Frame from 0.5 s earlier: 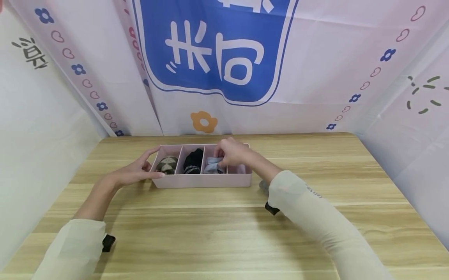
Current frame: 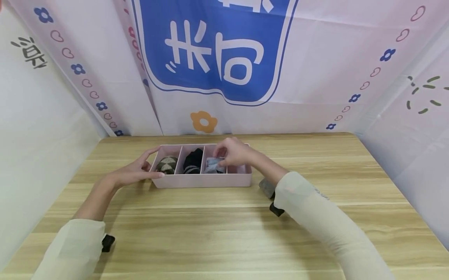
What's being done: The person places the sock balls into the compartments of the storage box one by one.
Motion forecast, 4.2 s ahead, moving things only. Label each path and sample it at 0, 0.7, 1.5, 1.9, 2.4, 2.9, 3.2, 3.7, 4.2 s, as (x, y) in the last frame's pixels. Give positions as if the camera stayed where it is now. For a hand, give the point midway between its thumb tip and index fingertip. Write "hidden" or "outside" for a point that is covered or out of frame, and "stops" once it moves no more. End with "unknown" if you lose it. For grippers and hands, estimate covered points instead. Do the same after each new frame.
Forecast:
gray and dark brown sock ball: (268, 187) (268, 187) (268, 187) (274, 185) (275, 183) (276, 183) (276, 179) (276, 171) (271, 160)
right hand: (211, 162) (237, 158) (269, 176) (264, 183) (267, 182) (268, 182) (269, 179) (270, 172) (265, 160)

